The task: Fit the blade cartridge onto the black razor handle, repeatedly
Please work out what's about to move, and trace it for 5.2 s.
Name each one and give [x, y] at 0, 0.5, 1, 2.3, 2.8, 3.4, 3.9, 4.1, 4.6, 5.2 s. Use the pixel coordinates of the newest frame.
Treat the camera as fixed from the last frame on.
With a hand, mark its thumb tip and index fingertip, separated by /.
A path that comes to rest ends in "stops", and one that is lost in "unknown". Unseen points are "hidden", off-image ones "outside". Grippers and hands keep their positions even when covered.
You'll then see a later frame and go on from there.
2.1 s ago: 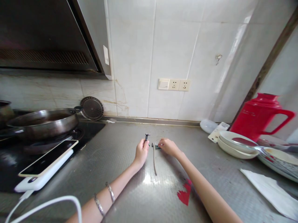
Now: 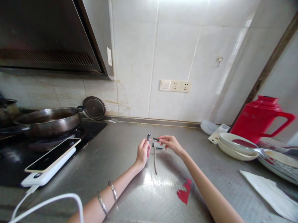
black razor handle: [149, 140] [154, 145] [155, 145] [154, 146] [154, 145] [154, 145] [154, 145] [153, 142] [149, 143] [151, 141]
green and black blade cartridge: [156, 139] [157, 137] [156, 137] [155, 137] [155, 137] [155, 137] [155, 136] [156, 135] [150, 130] [151, 128]
left hand: [149, 140]/[151, 141] [159, 148]/[154, 147] [159, 149]/[154, 147] [159, 148]/[153, 147] [159, 147]/[154, 147] [159, 146]/[154, 146] [158, 145]/[154, 145] [156, 144]/[155, 143] [150, 137]/[153, 136] [145, 135]/[147, 134]
right hand: [160, 141]/[157, 139] [161, 138]/[159, 138] [160, 139]/[158, 138] [158, 138]/[157, 138] [158, 138]/[158, 138] [158, 138]/[158, 138] [159, 137]/[158, 137] [162, 134]/[159, 134] [154, 141]/[154, 147] [151, 143]/[153, 150]

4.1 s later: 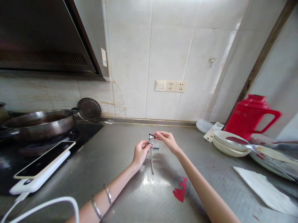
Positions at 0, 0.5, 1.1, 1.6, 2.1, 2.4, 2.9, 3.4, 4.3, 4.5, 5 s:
black razor handle: [149, 142] [145, 144] [147, 141] [150, 146] [147, 148] [146, 150] [146, 154] stops
green and black blade cartridge: [152, 136] [146, 130] [147, 129] [147, 138] [146, 142] stops
green and black blade cartridge: hidden hidden [144, 144] [145, 145] [141, 143] [139, 139] [140, 137] [149, 139] [150, 141] stops
left hand: [152, 144]/[151, 143] [146, 138]/[149, 137] [141, 136]/[143, 135] [143, 145]/[146, 145] [140, 142]/[139, 145] [137, 139]/[138, 142] [138, 137]/[140, 140] [148, 137]/[148, 141] [149, 144]/[150, 144] [150, 145]/[150, 146] [150, 142]/[148, 145]
right hand: [157, 134]/[154, 135] [150, 141]/[151, 147] [147, 143]/[150, 150] [151, 148]/[153, 154] [149, 151]/[151, 153] [147, 153]/[150, 154] [149, 147]/[151, 150] [153, 141]/[150, 138] [153, 141]/[151, 143] [154, 143]/[152, 145] [154, 142]/[153, 142]

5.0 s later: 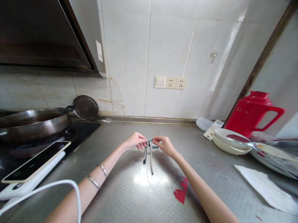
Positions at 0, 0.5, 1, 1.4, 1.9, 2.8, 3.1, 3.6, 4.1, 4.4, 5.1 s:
black razor handle: [145, 154] [145, 154] [145, 154] [145, 154] [145, 154] [146, 153] [147, 148] [153, 143] [179, 145] [184, 152] [197, 162]
green and black blade cartridge: [146, 143] [146, 143] [146, 143] [146, 143] [146, 143] [146, 142] [147, 139] [152, 133] [173, 136] [178, 141] [179, 143]
green and black blade cartridge: [150, 141] [154, 141] [155, 144] stops
beige toothbrush: [151, 159] [151, 159] [151, 159] [151, 159] [151, 159] [151, 159] [151, 159] [151, 159] [151, 159] [157, 163] [166, 162]
left hand: [149, 141]/[147, 144] [148, 139]/[146, 143] [147, 140]/[146, 143] [147, 141]/[145, 143] [148, 141]/[146, 144] [147, 154]/[145, 156] [149, 150]/[146, 154] [155, 145]/[152, 150] [155, 156]/[150, 158] [156, 158]/[151, 159] [159, 156]/[157, 158]
right hand: [153, 142]/[152, 141] [157, 143]/[156, 143] [159, 145]/[158, 145] [159, 145]/[157, 146] [160, 144]/[158, 146] [160, 144]/[158, 146] [158, 139]/[156, 140] [152, 140]/[151, 142] [177, 142]/[176, 145] [181, 146]/[181, 151] [162, 143]/[160, 144]

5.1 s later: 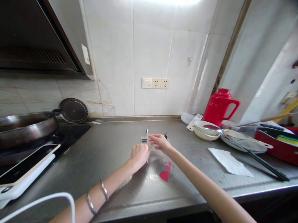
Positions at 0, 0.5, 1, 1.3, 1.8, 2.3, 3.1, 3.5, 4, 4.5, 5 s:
green and black blade cartridge: [144, 139] [144, 139] [144, 139] [144, 139] [144, 139] [144, 139] [153, 144] [176, 136] [179, 139] stops
beige toothbrush: [148, 146] [151, 146] [176, 139] [175, 144] stops
clear plastic cartridge case: [144, 139] [144, 139] [144, 139] [144, 139] [144, 139] [144, 140] [153, 145] [176, 136] [179, 140] stops
left hand: [147, 147]/[146, 150] [152, 145]/[148, 147] [144, 135]/[140, 138] [146, 143]/[144, 136] [143, 144]/[143, 133] [143, 143]/[143, 133] [152, 151]/[151, 137] [141, 141]/[141, 135] [139, 139]/[140, 137] [134, 138]/[134, 137] [124, 140]/[122, 137]
right hand: [149, 136]/[148, 137] [148, 139]/[148, 140] [174, 137]/[174, 138] [173, 140]/[173, 140] [175, 136]/[175, 135] [170, 136]/[166, 134] [154, 151]/[152, 142] [176, 140]/[174, 134] [180, 143]/[177, 138] [176, 133]/[176, 133] [153, 139]/[151, 136]

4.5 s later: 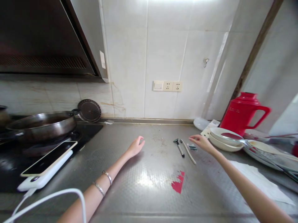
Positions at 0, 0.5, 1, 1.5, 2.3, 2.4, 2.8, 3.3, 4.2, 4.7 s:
black razor handle: [180, 149] [180, 149] [180, 149] [180, 149] [180, 149] [180, 149] [180, 148] [176, 143] [155, 145] [140, 142]
green and black blade cartridge: [176, 141] [176, 141] [176, 141] [176, 141] [176, 141] [176, 141] [175, 141] [172, 135] [157, 137] [141, 135]
left hand: [144, 141]/[144, 140] [134, 142]/[132, 139] [132, 143]/[131, 140] [132, 143]/[132, 140] [132, 143]/[131, 139] [132, 143]/[131, 139] [132, 143]/[131, 140] [132, 143]/[131, 139] [158, 155]/[154, 158] [141, 147]/[139, 150]
right hand: [189, 139]/[189, 139] [163, 143]/[161, 140] [167, 146]/[163, 145] [167, 145]/[164, 144] [182, 143]/[181, 143] [181, 144]/[181, 145] [179, 146]/[180, 146] [175, 142]/[175, 143] [154, 145]/[156, 147] [166, 138]/[165, 140]

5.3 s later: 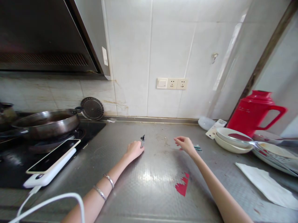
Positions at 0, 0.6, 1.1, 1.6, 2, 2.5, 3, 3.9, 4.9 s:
green and black blade cartridge: [198, 147] [198, 147] [198, 147] [198, 147] [198, 147] [198, 147] [197, 147] [195, 145] [158, 143]
beige toothbrush: [194, 152] [194, 152] [192, 152] [160, 148] [152, 148] stops
clear plastic cartridge case: [197, 148] [197, 148] [197, 148] [197, 148] [197, 148] [197, 148] [197, 147] [195, 146] [158, 144]
left hand: [143, 147]/[140, 149] [143, 143]/[140, 148] [144, 145]/[141, 149] [143, 144]/[141, 148] [145, 145]/[142, 149] [145, 146]/[142, 150] [145, 141]/[142, 146] [143, 137]/[141, 142] [139, 140]/[139, 144]
right hand: [175, 139]/[175, 141] [190, 148]/[193, 151] [190, 148]/[190, 149] [161, 144]/[161, 145] [152, 145]/[153, 144] [151, 145]/[153, 145] [174, 142]/[172, 140] [197, 148]/[193, 140] [160, 147]/[158, 139]

